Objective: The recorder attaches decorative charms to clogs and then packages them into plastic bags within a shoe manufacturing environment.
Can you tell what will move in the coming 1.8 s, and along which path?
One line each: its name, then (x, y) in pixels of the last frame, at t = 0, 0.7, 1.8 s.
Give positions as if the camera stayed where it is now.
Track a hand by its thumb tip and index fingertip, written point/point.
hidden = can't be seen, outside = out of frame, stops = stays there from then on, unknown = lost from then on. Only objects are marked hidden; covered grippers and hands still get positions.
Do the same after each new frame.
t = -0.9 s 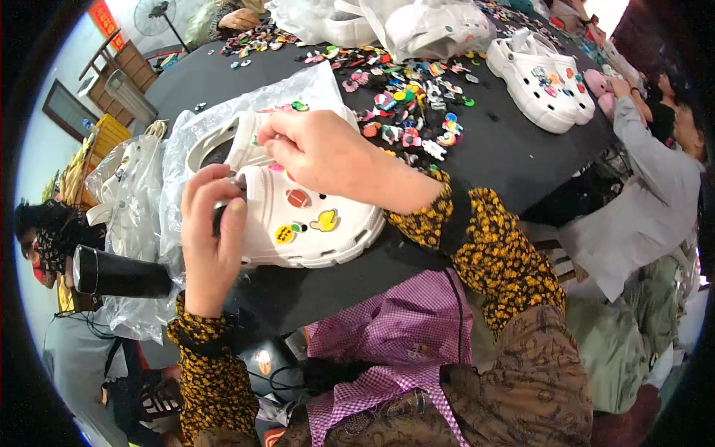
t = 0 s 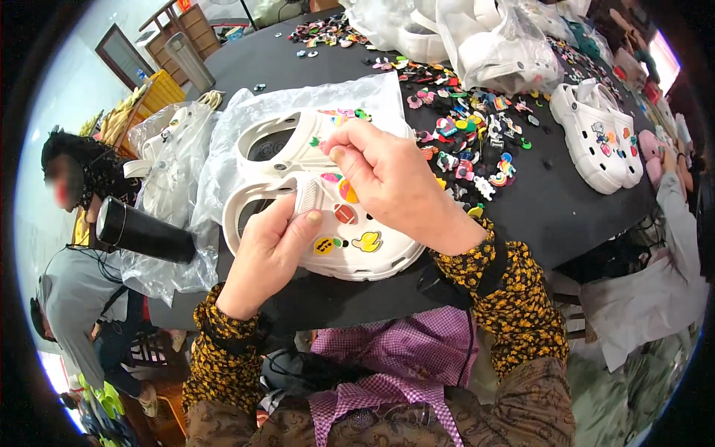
left hand: (315, 216)/(320, 206) (317, 212)/(310, 223) (302, 211)/(314, 209)
right hand: (338, 150)/(339, 146) (324, 172)/(328, 162) (319, 215)/(314, 199)

